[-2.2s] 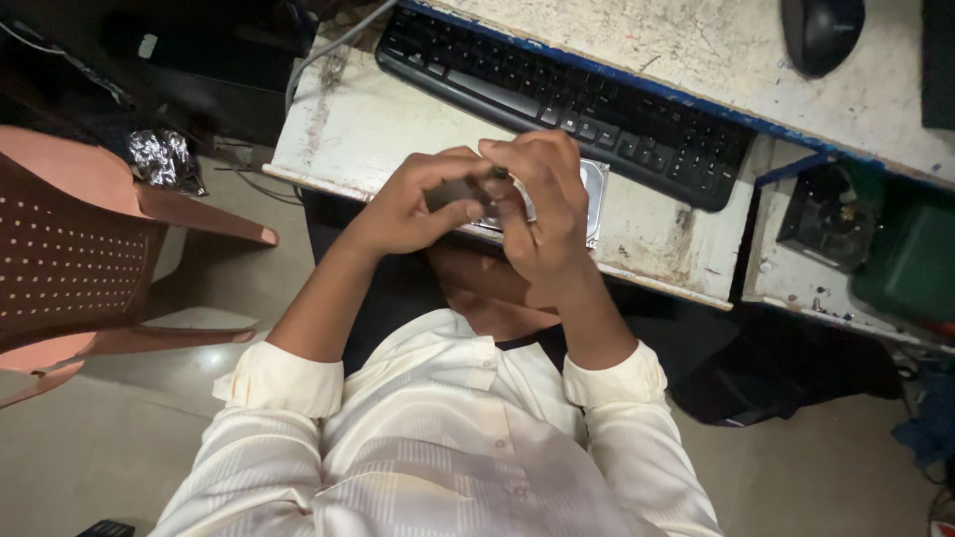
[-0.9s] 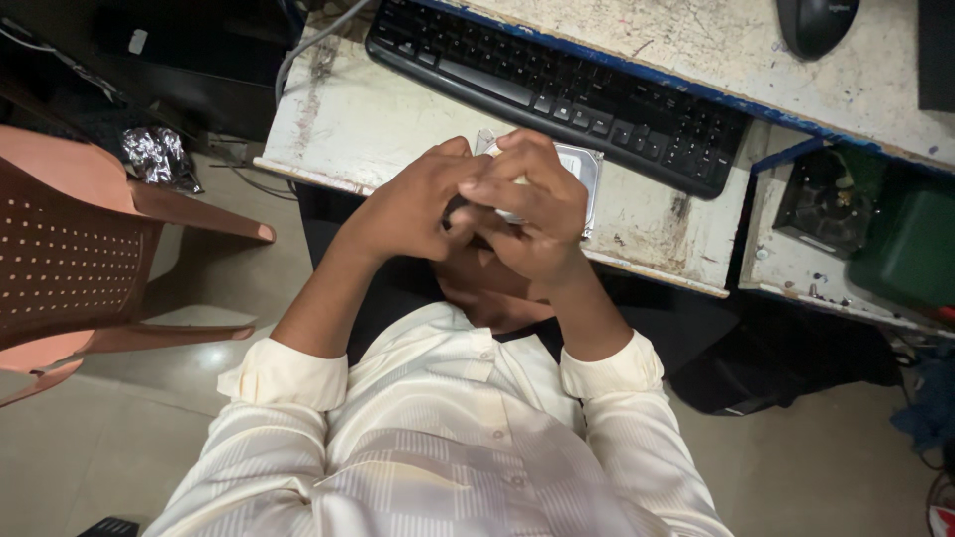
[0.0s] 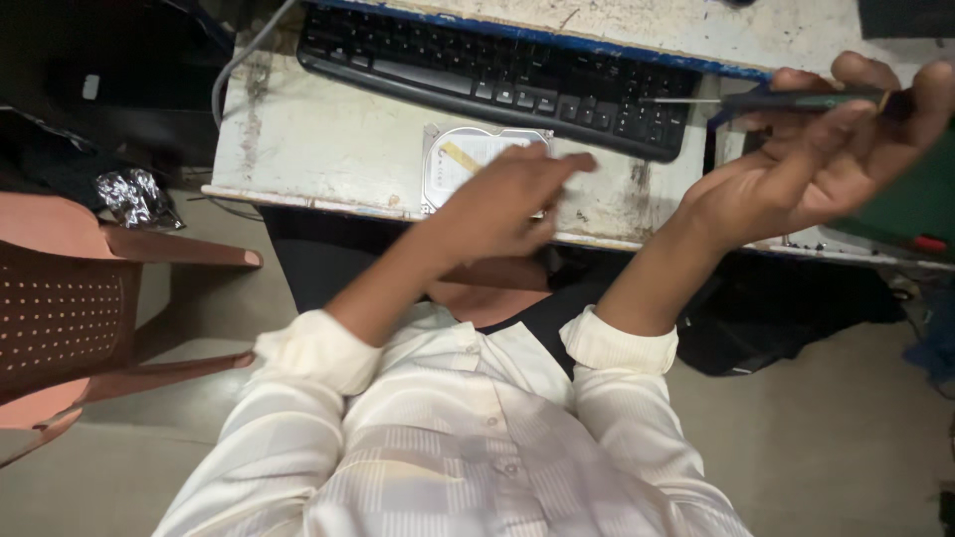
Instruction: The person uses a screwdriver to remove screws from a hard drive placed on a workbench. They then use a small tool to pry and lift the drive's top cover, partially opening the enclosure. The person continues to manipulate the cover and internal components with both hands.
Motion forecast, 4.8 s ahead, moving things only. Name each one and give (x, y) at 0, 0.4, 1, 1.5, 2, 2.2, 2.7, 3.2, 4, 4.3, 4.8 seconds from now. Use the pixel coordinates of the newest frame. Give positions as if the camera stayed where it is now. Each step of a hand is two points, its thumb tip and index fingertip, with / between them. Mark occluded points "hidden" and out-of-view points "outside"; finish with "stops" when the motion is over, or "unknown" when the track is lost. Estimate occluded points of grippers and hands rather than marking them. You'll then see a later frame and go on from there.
dark green-handled screwdriver with yellow ring: (783, 101) (666, 96) (532, 97) (532, 95) (531, 95) (527, 95) (516, 88) (515, 76) (528, 77) (519, 85) (524, 86)
left hand: (549, 216)/(591, 160) (519, 193)/(539, 173) (424, 153)/(434, 80) (426, 154)/(438, 82) (427, 153)/(443, 86) (429, 153)/(443, 87) (509, 110)/(524, 53) (521, 88)/(511, 65) (516, 105)/(514, 77) (516, 116)/(527, 79) (526, 105)/(524, 77)
right hand: (847, 121)/(926, 82) (705, 66)/(763, 24) (535, 70)/(545, 33) (535, 70)/(545, 35) (529, 74)/(545, 35) (521, 74)/(549, 33) (527, 73)/(533, 36) (516, 77)/(529, 7) (529, 75)/(539, 12) (514, 86)/(513, 37) (512, 95)/(518, 47)

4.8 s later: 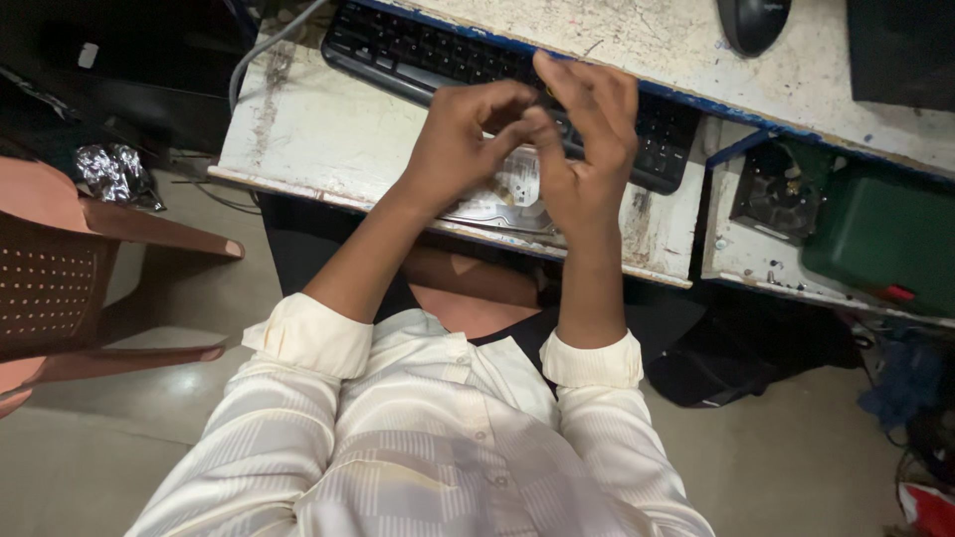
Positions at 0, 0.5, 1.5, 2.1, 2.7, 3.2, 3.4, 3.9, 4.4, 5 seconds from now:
dark green-handled screwdriver with yellow ring: (540, 104) (532, 112) (555, 96) (626, 106) (679, 112) (672, 111) (671, 111) (687, 109) (514, 116) (499, 117)
left hand: (538, 124)/(540, 97) (534, 129)/(531, 103) (506, 143)/(518, 107) (501, 141)/(520, 106) (505, 134)/(519, 112) (502, 137)/(520, 110) (503, 134)/(520, 111) (564, 232)/(593, 218) (416, 129)/(437, 107) (428, 138)/(452, 112)
right hand: (528, 112)/(541, 67) (515, 120)/(537, 69) (557, 89)/(573, 36) (636, 95)/(687, 39) (691, 103)/(758, 57) (686, 100)/(751, 52) (683, 100)/(750, 54) (705, 101)/(773, 61) (514, 112)/(543, 63) (508, 113)/(531, 63)

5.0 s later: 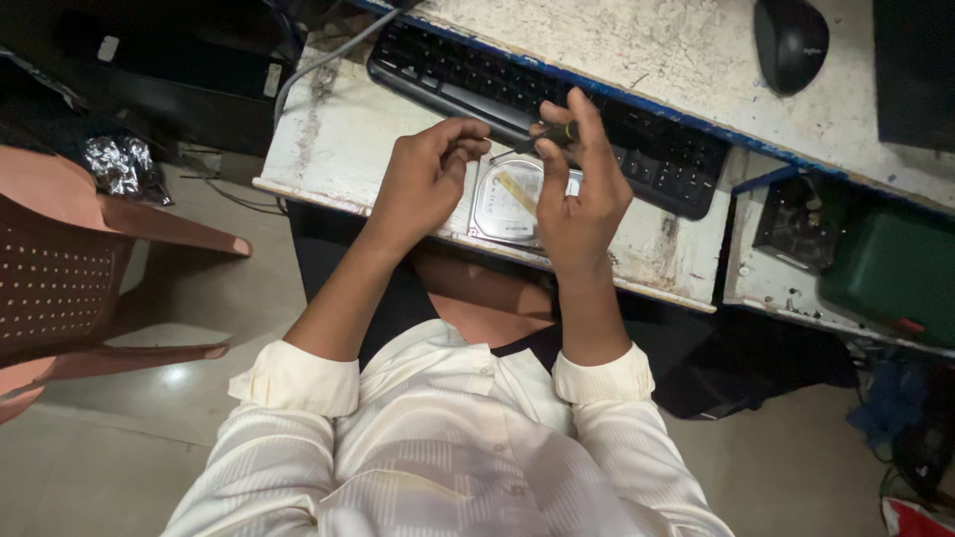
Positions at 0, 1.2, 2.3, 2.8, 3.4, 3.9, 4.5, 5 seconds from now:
dark green-handled screwdriver with yellow ring: (537, 140) (528, 111) (519, 116) (532, 100) (518, 102) (518, 95) (514, 111) (513, 106)
left hand: (459, 154)/(484, 129) (463, 157)/(491, 138) (476, 141)/(494, 107) (517, 117)/(533, 91) (518, 115)/(528, 96) (507, 122)/(513, 84) (508, 129)/(501, 100) (508, 127)/(505, 85)
right hand: (545, 136)/(575, 91) (527, 88)/(551, 53) (515, 90)/(547, 36) (520, 84)/(528, 55) (514, 94)/(523, 45) (508, 95)/(519, 38) (494, 98)/(503, 70) (500, 95)/(512, 50)

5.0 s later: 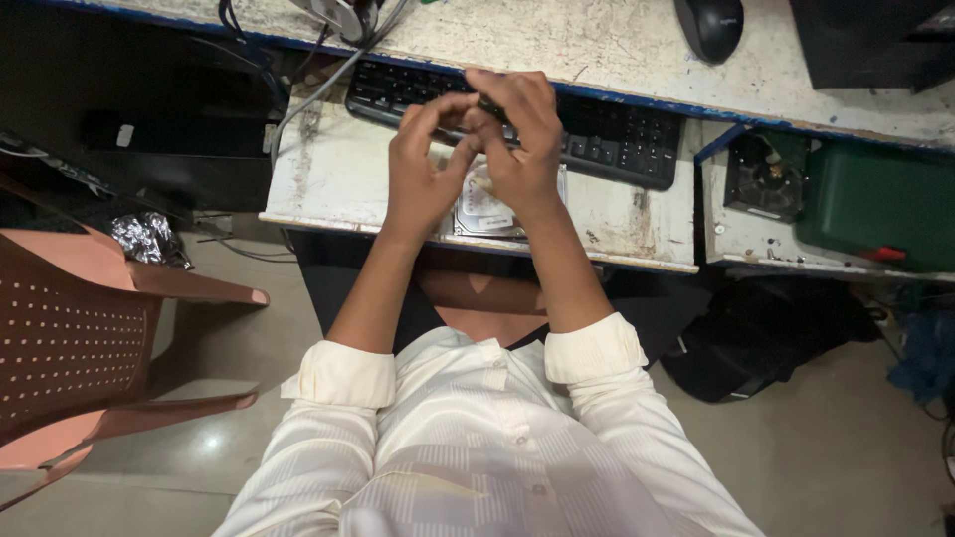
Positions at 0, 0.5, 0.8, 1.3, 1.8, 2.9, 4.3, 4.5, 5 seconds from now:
dark green-handled screwdriver with yellow ring: (479, 116) (476, 118) (473, 125) (483, 123) (527, 112) (703, 133) (586, 157) stops
left hand: (478, 135)/(469, 99) (460, 145)/(436, 91) (440, 148)/(430, 97) (430, 144)/(432, 99) (489, 168)/(487, 150) (586, 237)/(604, 206) (438, 174)/(447, 144) stops
right hand: (465, 108)/(468, 68) (475, 104)/(472, 59) (469, 111)/(469, 62) (485, 102)/(489, 52) (542, 99)/(565, 44) (728, 129)/(789, 101) (592, 134)/(620, 102) (594, 138)/(622, 101) (601, 135)/(632, 97)

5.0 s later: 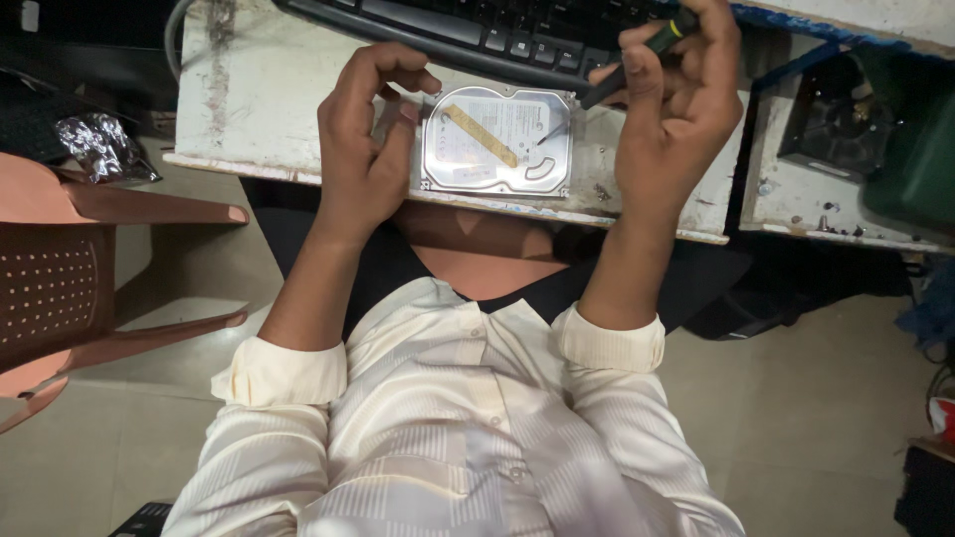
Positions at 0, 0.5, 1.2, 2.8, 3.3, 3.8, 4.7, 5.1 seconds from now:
dark green-handled screwdriver with yellow ring: (609, 84) (597, 91) (701, 86) (627, 94) (664, 83) (655, 102) (625, 179) hidden
left hand: (407, 105)/(413, 59) (406, 108)/(417, 58) (521, 159)/(582, 133) (570, 8)/outside (586, 2)/outside (567, 6)/outside (516, 171)/(523, 165) (538, 191)/(546, 158)
right hand: (630, 51)/outside (623, 52)/outside (751, 56)/(808, 23) (647, 47)/outside (699, 47)/(753, 21) (669, 90)/(713, 72) (627, 118)/(612, 111) (548, 122)/(551, 115)

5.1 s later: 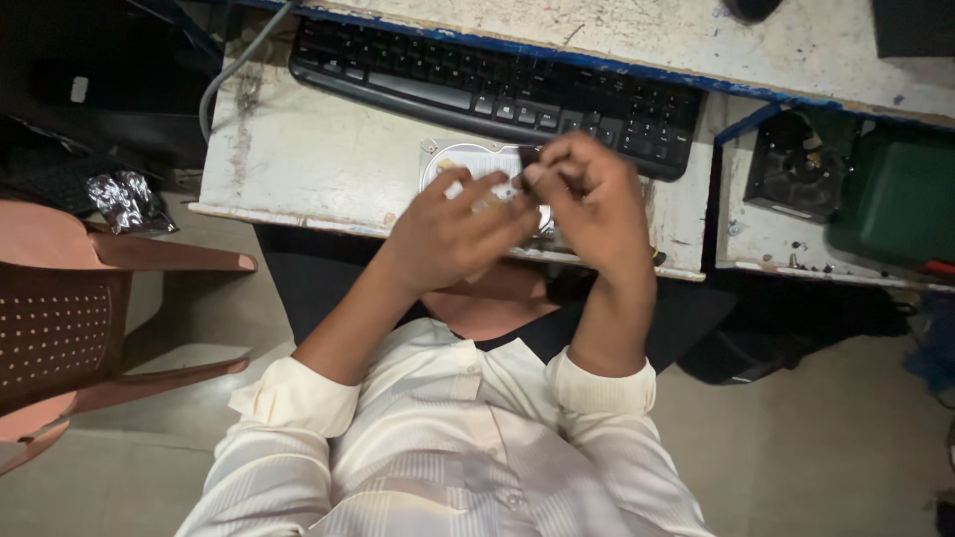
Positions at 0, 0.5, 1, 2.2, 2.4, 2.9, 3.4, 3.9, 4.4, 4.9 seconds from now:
small flat black metal pry tool: (531, 169) (566, 187) (550, 185) (539, 185) (540, 190) (553, 189) (546, 200) (545, 218) stops
left hand: (527, 234)/(533, 205) (482, 244)/(484, 132) (460, 235)/(470, 114) (448, 191)/(458, 105) (449, 193)/(458, 107) (451, 193)/(463, 113) (451, 193)/(466, 119) (480, 243)/(494, 140) (485, 237)/(498, 135) (488, 238)/(497, 136)
right hand: (534, 173)/(537, 167) (576, 182)/(569, 165) (558, 189)/(560, 170) (540, 191)/(547, 173) (546, 196)/(550, 179) (561, 194)/(566, 187) (557, 203)/(557, 197) (567, 215)/(556, 203) (575, 221)/(558, 205) (582, 238)/(555, 207)

